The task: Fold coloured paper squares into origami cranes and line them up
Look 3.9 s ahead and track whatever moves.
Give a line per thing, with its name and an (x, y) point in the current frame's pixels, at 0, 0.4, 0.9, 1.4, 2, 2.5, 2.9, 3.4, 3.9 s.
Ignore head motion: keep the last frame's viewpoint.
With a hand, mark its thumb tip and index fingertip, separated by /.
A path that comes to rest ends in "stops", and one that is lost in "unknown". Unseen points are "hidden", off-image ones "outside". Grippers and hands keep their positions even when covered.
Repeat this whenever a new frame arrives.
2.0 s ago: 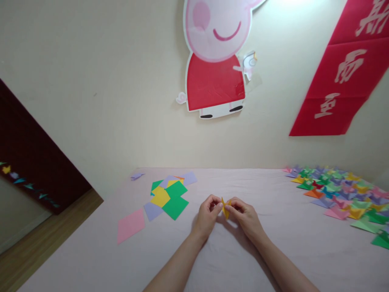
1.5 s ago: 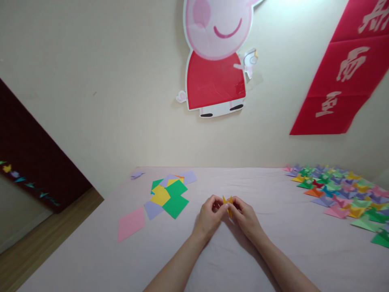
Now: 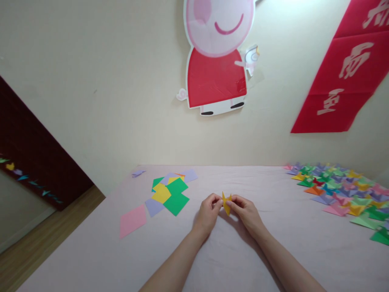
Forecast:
yellow origami crane: (226, 204) (224, 202) (226, 199) (224, 205) (226, 208) (228, 202) (230, 201) (230, 202) (233, 200)
left hand: (223, 200)/(223, 205) (222, 201)/(221, 203) (228, 207)/(228, 202) (222, 198)/(220, 202) (222, 198)/(221, 199) (224, 200)/(223, 203) (223, 200)/(222, 205) (226, 199)/(224, 205) (227, 204)/(227, 205)
right hand: (226, 201)/(226, 205) (228, 198)/(227, 194) (226, 199)/(226, 201) (224, 202)/(224, 206) (224, 202)/(225, 206) (226, 200)/(226, 203) (226, 201)/(224, 203) (227, 201)/(225, 206) (228, 200)/(228, 204)

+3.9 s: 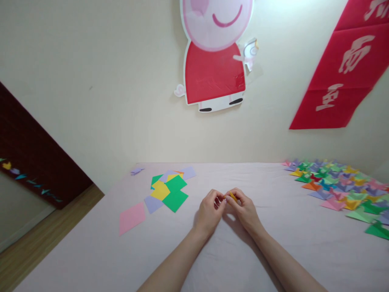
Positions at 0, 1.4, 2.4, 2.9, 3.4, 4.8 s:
yellow origami crane: (232, 196) (225, 197) (225, 197) (224, 196) (223, 194) (227, 203)
left hand: (225, 200)/(226, 201) (221, 196)/(221, 202) (225, 198)/(221, 202) (224, 197)/(221, 201) (222, 198)/(219, 198) (228, 206)/(224, 213)

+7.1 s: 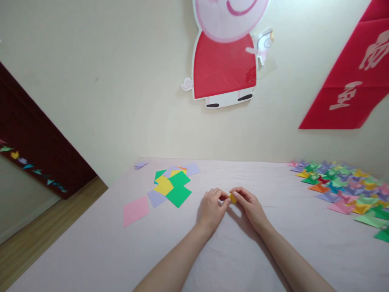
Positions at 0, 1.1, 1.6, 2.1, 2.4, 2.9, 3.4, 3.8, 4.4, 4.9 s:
yellow origami crane: (232, 198) (230, 193) (230, 194) (226, 193) (228, 195) (248, 200) (357, 214) (353, 217) (355, 217) (356, 216)
left hand: (228, 200)/(229, 202) (225, 196)/(225, 200) (226, 197)/(226, 199) (228, 195)/(225, 189) (227, 202)/(227, 191) (229, 200)/(226, 189) (229, 201)/(229, 192) (229, 200)/(229, 192) (228, 200)/(230, 193) (222, 200)/(226, 191)
right hand: (233, 193)/(232, 196) (228, 198)/(236, 205) (234, 193)/(233, 195) (230, 197)/(227, 199) (231, 197)/(231, 197) (251, 198)/(252, 205) (363, 217)/(367, 225) (359, 219)/(361, 224) (324, 202)/(331, 200) (230, 219)/(229, 219)

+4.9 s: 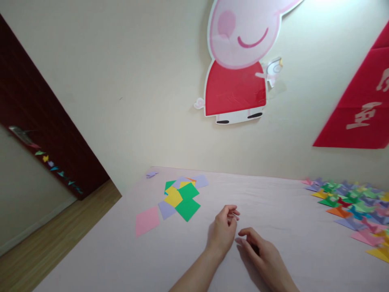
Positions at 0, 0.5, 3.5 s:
left hand: (231, 217)/(235, 208) (182, 188)/(182, 185) (167, 184)/(160, 189)

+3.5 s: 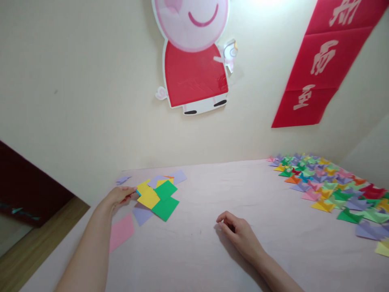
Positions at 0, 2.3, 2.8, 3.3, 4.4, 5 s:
turquoise paper square: (139, 193) (217, 213) (217, 213) (219, 215) (219, 213) (219, 216)

